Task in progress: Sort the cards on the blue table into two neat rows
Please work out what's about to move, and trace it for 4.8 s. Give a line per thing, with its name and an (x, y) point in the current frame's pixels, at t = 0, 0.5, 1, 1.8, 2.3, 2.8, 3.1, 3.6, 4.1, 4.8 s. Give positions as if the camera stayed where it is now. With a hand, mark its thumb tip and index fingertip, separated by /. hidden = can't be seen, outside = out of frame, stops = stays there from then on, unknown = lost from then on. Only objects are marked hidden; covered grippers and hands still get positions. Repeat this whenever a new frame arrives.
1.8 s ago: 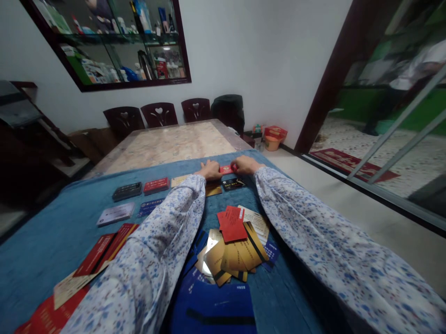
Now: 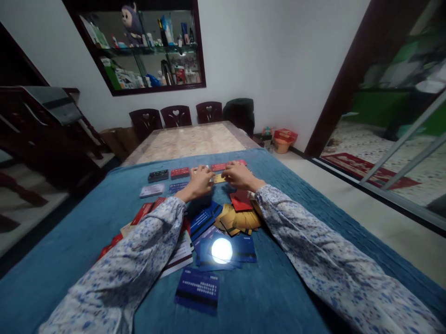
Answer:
blue card stack: (203, 219) (203, 219) (203, 214) (206, 214) (209, 208) (205, 202) (204, 200) (203, 198) stops
left hand: (211, 184)/(216, 179) (198, 212)/(201, 201) (201, 220)/(199, 208) (205, 213)/(200, 216) (211, 217)/(203, 218) (194, 206)/(196, 213) (192, 204)/(196, 211) (190, 204)/(199, 194) (190, 207)/(197, 198) (189, 204)/(196, 193)
right hand: (226, 180)/(222, 180) (214, 197)/(209, 195) (210, 207)/(202, 205) (220, 209)/(203, 206) (222, 206)/(210, 203) (216, 195)/(210, 195) (215, 193)/(209, 193) (215, 192)/(209, 188) (215, 196)/(209, 189) (216, 197)/(206, 186)

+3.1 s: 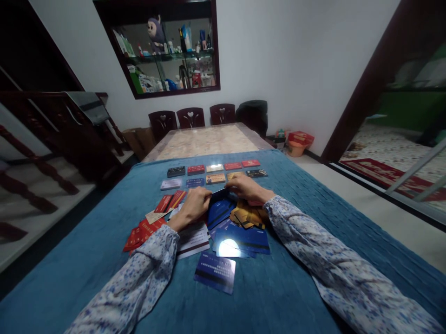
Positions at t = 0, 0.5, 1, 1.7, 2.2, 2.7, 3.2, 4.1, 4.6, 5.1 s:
blue card stack: (220, 194) (217, 192) (217, 191) (217, 190) (216, 190) (214, 190) (203, 186) (195, 182) stops
left hand: (208, 197)/(211, 204) (206, 197)/(214, 188) (206, 200)/(212, 193) (205, 197)/(211, 187) (208, 199)/(210, 183) (206, 199)/(209, 187) (193, 195)/(200, 186) (186, 190)/(192, 185) (187, 190)/(192, 186) (186, 190)/(190, 188)
right hand: (229, 189)/(223, 188) (229, 188)/(223, 184) (229, 192)/(223, 185) (230, 193)/(221, 181) (227, 193)/(220, 180) (225, 195)/(218, 182) (215, 192)/(209, 182) (205, 188)/(203, 183) stops

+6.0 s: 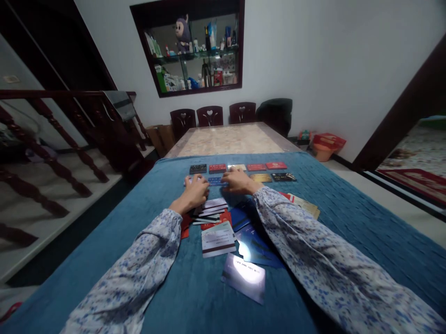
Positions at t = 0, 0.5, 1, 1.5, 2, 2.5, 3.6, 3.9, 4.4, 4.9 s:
pale lilac card stack: (215, 204) (217, 204) (217, 205) (216, 204) (213, 200) (213, 201) (210, 198) (211, 197) (210, 195) (205, 194)
left hand: (204, 193)/(210, 192) (211, 209)/(213, 208) (210, 214)/(211, 216) (206, 208)/(209, 214) (202, 200)/(210, 194) (202, 205)/(208, 195) (199, 199)/(204, 192) (202, 204)/(204, 190) (200, 203)/(202, 188) (196, 203)/(200, 191)
right hand: (225, 191)/(221, 186) (226, 209)/(221, 201) (226, 210)/(223, 206) (227, 202)/(223, 205) (221, 193)/(218, 192) (225, 198)/(216, 191) (224, 200)/(216, 188) (224, 198)/(218, 187) (223, 198)/(216, 186) (217, 201)/(213, 189)

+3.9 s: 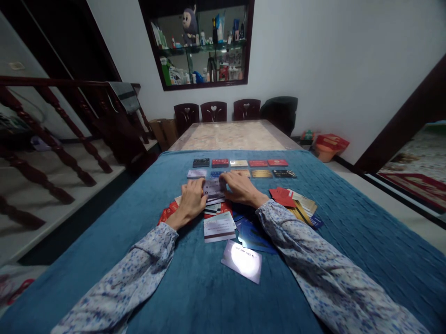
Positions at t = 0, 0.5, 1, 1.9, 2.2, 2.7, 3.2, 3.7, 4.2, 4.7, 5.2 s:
pale lilac card stack: (213, 188) (212, 187) (207, 186) (196, 172) stops
left hand: (204, 195)/(206, 183) (202, 194)/(205, 181) (199, 194)/(203, 183) (187, 179)/(193, 175) (188, 178)/(193, 175) (186, 178)/(192, 178) (187, 179)/(193, 177) (185, 180)/(188, 174) (192, 189)/(188, 192) (198, 195)/(191, 196) (196, 197)/(193, 200)
right hand: (225, 190)/(220, 180) (225, 190)/(218, 179) (219, 193)/(215, 181) (205, 180)/(204, 175) (206, 176)/(204, 173) (206, 176)/(205, 174) (204, 179)/(203, 176) (203, 178)/(203, 172) (203, 184)/(199, 182) (204, 189)/(202, 190) (205, 190)/(200, 190)

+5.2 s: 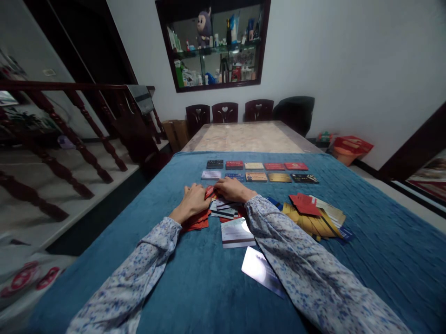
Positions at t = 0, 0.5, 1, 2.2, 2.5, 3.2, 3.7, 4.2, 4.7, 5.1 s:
dark red card stack: (210, 192) (210, 194) (211, 195) (207, 189) (206, 187) (206, 186) (206, 183) (207, 183) (212, 184) (221, 178)
left hand: (211, 198)/(206, 201) (206, 202)/(203, 207) (204, 203)/(207, 204) (194, 191)/(204, 187) (196, 189)/(202, 184) (195, 189)/(199, 183) (198, 191)/(199, 180) (199, 192)/(202, 180) (204, 192)/(207, 184) (213, 185)/(215, 180)
right hand: (220, 192)/(213, 191) (222, 197)/(214, 195) (221, 196)/(213, 195) (218, 186)/(212, 180) (218, 187)/(212, 181) (211, 192)/(210, 179) (212, 189)/(210, 176) (217, 190)/(212, 178) (223, 190)/(221, 183) (231, 183)/(230, 180)

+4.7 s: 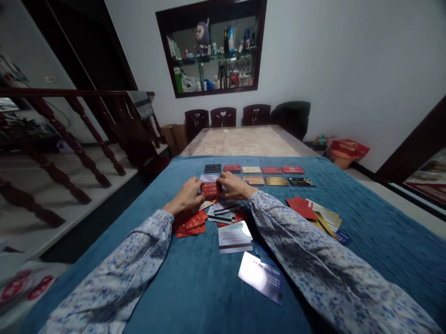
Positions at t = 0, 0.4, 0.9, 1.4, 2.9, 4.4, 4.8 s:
dark red card stack: (210, 188) (219, 183) (228, 170) (231, 167) stops
left hand: (202, 197)/(205, 189) (211, 189)/(213, 184) (221, 177)/(222, 174) (224, 172)/(225, 170) (224, 173)/(225, 172) unknown
right hand: (221, 194)/(219, 187) (229, 188)/(228, 184) (239, 175)/(237, 173) (240, 171)/(238, 168) (240, 171)/(236, 171) (227, 182)/(221, 182) (230, 191)/(223, 189)

